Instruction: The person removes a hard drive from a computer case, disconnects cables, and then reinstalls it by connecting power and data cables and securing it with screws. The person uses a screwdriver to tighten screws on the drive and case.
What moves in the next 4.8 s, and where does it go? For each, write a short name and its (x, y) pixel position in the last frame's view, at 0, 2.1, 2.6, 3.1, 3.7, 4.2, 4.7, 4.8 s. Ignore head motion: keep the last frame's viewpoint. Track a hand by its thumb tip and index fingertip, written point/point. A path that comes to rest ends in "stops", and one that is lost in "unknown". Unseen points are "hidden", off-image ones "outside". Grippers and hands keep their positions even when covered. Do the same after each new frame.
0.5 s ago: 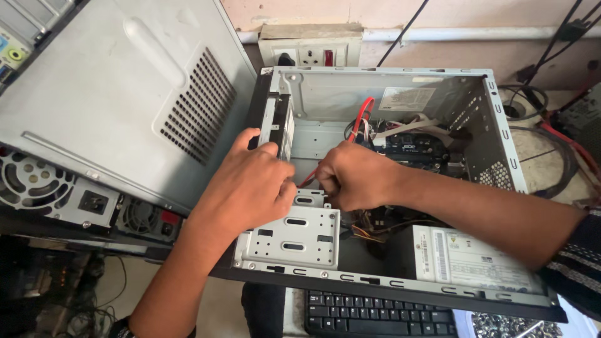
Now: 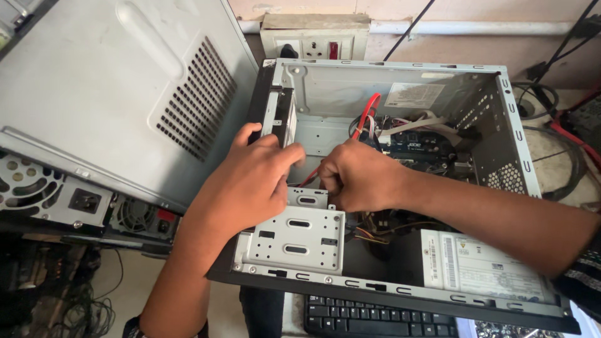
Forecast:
red SATA data cable: (363, 118) (439, 178) stops
left hand: (280, 177)/(296, 162) outside/(354, 325) outside outside outside outside outside outside
right hand: (342, 200)/(345, 193) outside outside outside outside outside (578, 298)/(575, 276) (570, 289)/(566, 271)

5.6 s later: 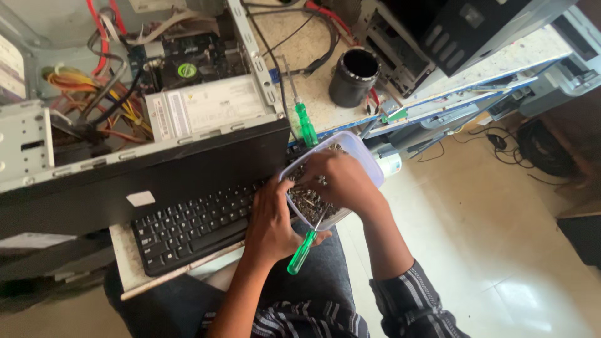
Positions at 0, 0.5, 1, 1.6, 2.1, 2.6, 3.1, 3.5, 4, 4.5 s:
right hand: (311, 187)/(304, 179) (323, 181)/(310, 170) (325, 191)/(322, 180) (313, 197)/(307, 186) (330, 178)/(324, 166) (314, 187)/(303, 178) (331, 174)/(323, 170) (322, 182)/(311, 172) (330, 182)/(318, 181) (329, 175)/(320, 164)

